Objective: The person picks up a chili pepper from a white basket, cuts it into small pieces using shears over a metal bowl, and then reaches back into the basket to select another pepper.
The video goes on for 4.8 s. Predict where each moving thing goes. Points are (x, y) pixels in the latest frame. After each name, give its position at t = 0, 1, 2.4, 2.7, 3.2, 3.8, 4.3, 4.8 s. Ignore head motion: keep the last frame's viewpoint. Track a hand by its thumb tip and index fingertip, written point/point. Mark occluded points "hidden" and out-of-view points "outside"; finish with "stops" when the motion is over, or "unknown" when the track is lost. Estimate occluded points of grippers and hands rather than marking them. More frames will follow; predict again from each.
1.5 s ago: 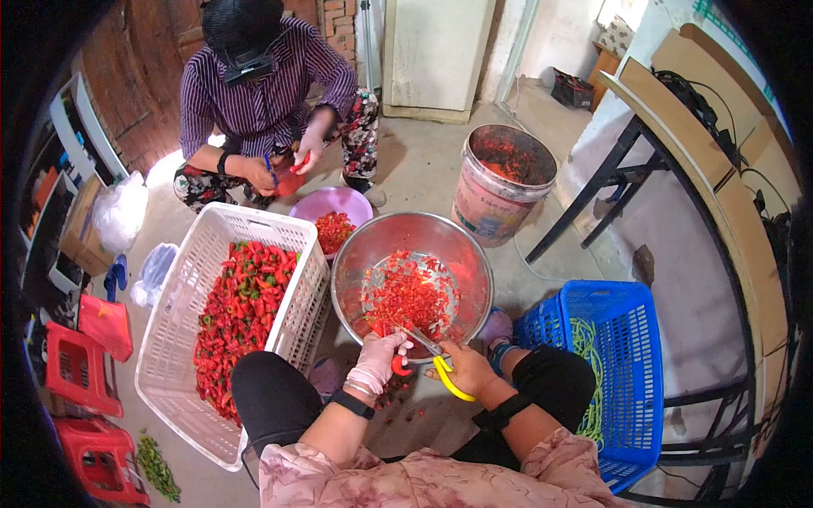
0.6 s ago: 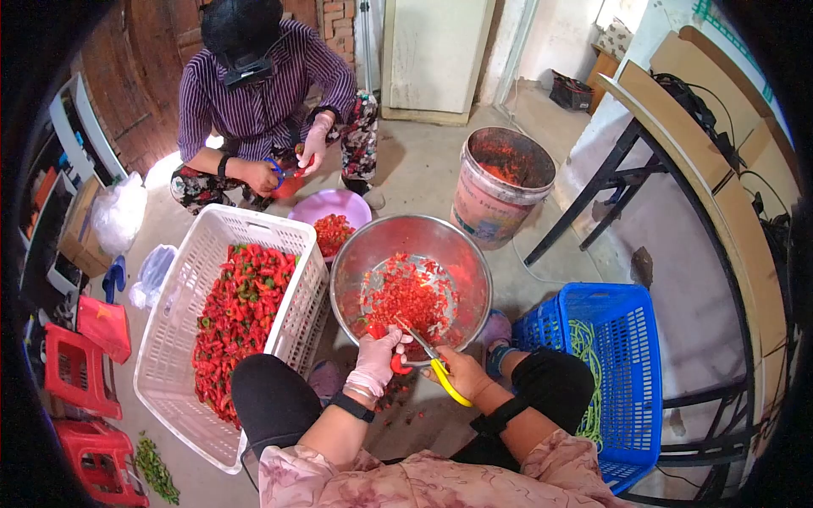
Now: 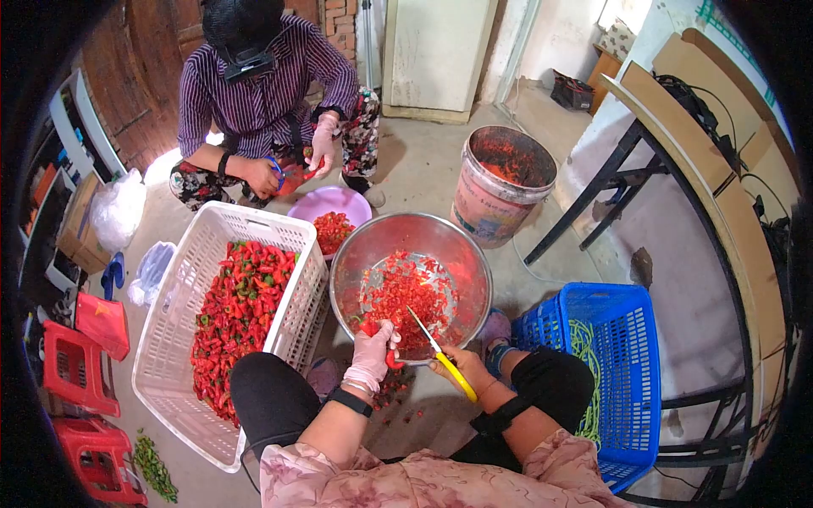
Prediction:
handful of red chili peppers: (382, 343) (389, 342) (391, 342) (387, 340) (390, 342) (387, 344) (380, 354) (390, 378)
left hand: (390, 323)/(392, 327) (398, 323)/(398, 325) (402, 323)/(402, 328) (396, 322)/(396, 327) (401, 326)/(400, 328) (395, 324)/(395, 326) (385, 335)/(389, 340) (383, 348)/(392, 365)

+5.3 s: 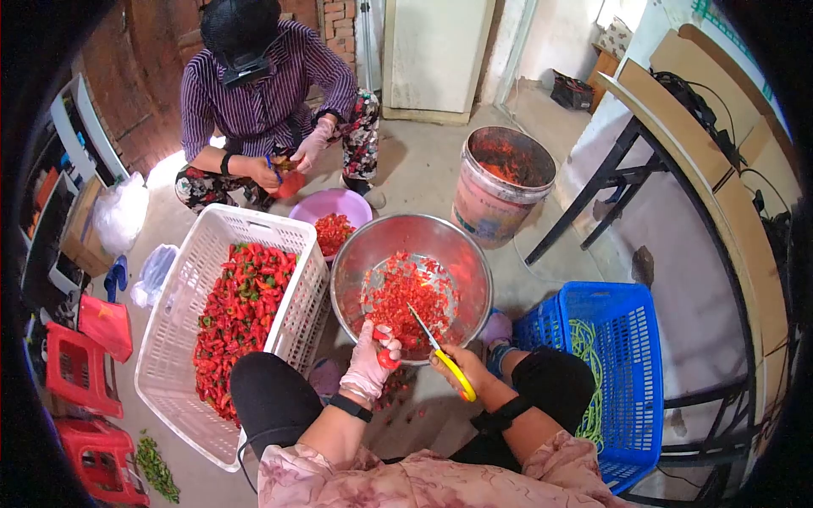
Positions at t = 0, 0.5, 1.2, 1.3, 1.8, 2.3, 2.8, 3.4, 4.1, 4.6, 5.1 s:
yellow-handled shears: (441, 354) (464, 330) (492, 320) (489, 320) (482, 321) (463, 324) (434, 336) (434, 346) (439, 354) stops
handful of red chili peppers: (385, 351) (388, 372) hidden hidden hidden (404, 317) (396, 335) (392, 342) stops
left hand: (365, 319)/(384, 331) (393, 356)/(392, 354) (420, 343)/(420, 345) (419, 345)/(419, 346) (414, 350)/(412, 350) (413, 310)/(413, 311) (407, 317)/(406, 317) (402, 324)/(401, 324) stops
right hand: (430, 359)/(432, 359) (454, 337)/(454, 335) (481, 331)/(480, 315) (479, 332)/(478, 317) (473, 331)/(472, 320) (452, 336)/(459, 317) (424, 349)/(438, 326) (423, 356)/(435, 335) (430, 367)/(439, 346) stops

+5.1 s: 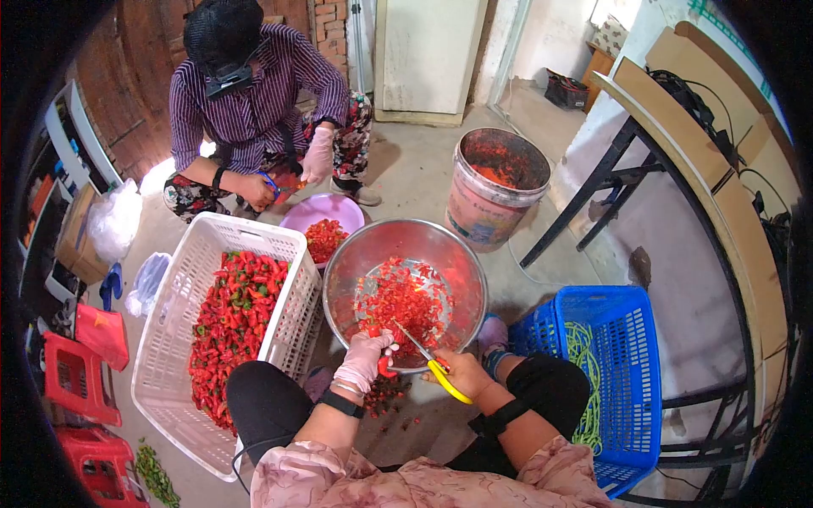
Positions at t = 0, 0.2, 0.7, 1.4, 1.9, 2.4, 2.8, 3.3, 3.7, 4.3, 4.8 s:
yellow-handled shears: (432, 363) (434, 359) (432, 359) (433, 364) (434, 359) (430, 362) (434, 350) (426, 375) (421, 375) (428, 364) (432, 362)
handful of red chili peppers: (382, 352) (382, 349) (388, 351) (387, 348) (383, 347) (384, 355) (376, 377) (376, 361) (378, 359) (396, 364) (396, 357)
left hand: (392, 335)/(392, 337) (390, 331)/(390, 331) (395, 328)/(400, 332) (393, 328)/(398, 336) (390, 327)/(395, 332) (392, 337)/(394, 343) (389, 378)/(383, 386) (355, 325)/(386, 325) (364, 322)/(381, 317) (397, 338)/(399, 341) (396, 337)/(398, 338)
right hand: (426, 377)/(434, 354) (425, 373)/(433, 350) (422, 371)/(432, 352) (423, 374)/(434, 352) (423, 374)/(434, 349) (421, 371)/(431, 353) (425, 360)/(434, 345) (419, 389)/(424, 372) (413, 391)/(415, 377) (417, 375)/(422, 364) (423, 373)/(429, 365)

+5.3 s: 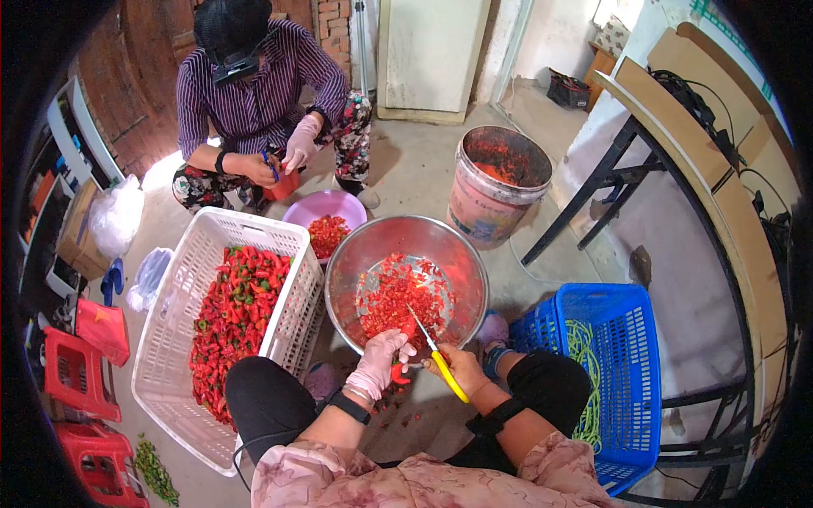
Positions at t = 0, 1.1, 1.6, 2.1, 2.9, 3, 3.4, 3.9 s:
left hand: (403, 336)/(407, 338) (400, 332)/(406, 332) (400, 332)/(404, 334) (396, 330)/(401, 331) stops

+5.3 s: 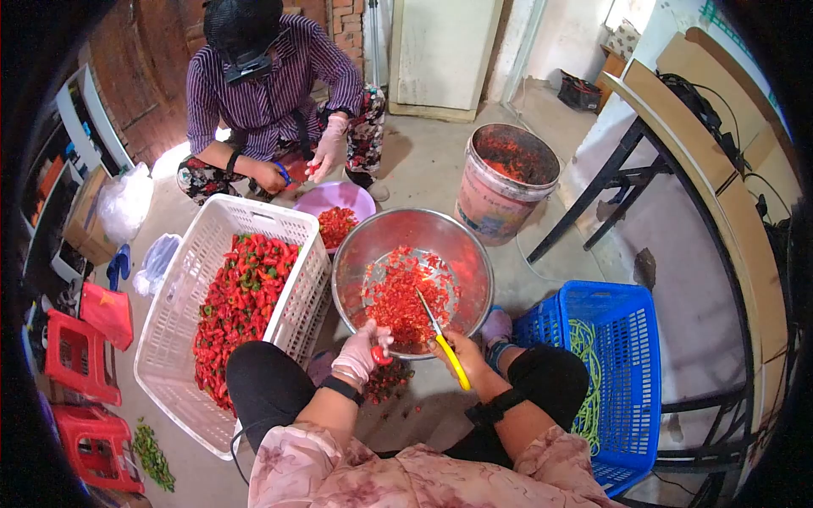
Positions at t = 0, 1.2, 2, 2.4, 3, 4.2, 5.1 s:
handful of red chili peppers: (380, 353) (401, 320) (404, 322) (401, 321) (399, 327) (401, 325) (402, 317)
left hand: (379, 324)/(384, 337) (401, 321)/(397, 311) (397, 324)/(398, 319) (396, 320)/(393, 316) (395, 322)/(395, 318) (401, 318)/(403, 321) (397, 314)/(405, 322)
right hand: (430, 342)/(435, 346) (422, 355)/(422, 348) stops

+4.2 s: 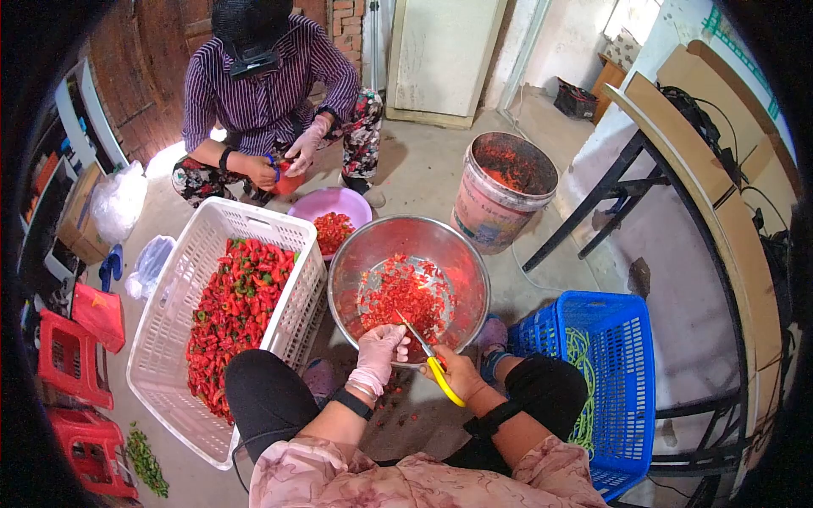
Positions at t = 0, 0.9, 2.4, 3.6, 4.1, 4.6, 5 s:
yellow-handled shears: (432, 359) (431, 360) (434, 359) (434, 360) (454, 339) (451, 335) (440, 342)
left hand: (400, 329)/(402, 332) (396, 324)/(404, 332) (394, 325)/(399, 333) (393, 329)/(391, 341) (388, 358)/(375, 359) (249, 300)/(254, 312) (185, 353)/(187, 357)
right hand: (423, 369)/(433, 352) (421, 369)/(423, 364) (424, 367)/(428, 366) (424, 368)/(425, 368) (444, 341)/(445, 349) (437, 348)/(441, 325) (431, 350)/(432, 349)

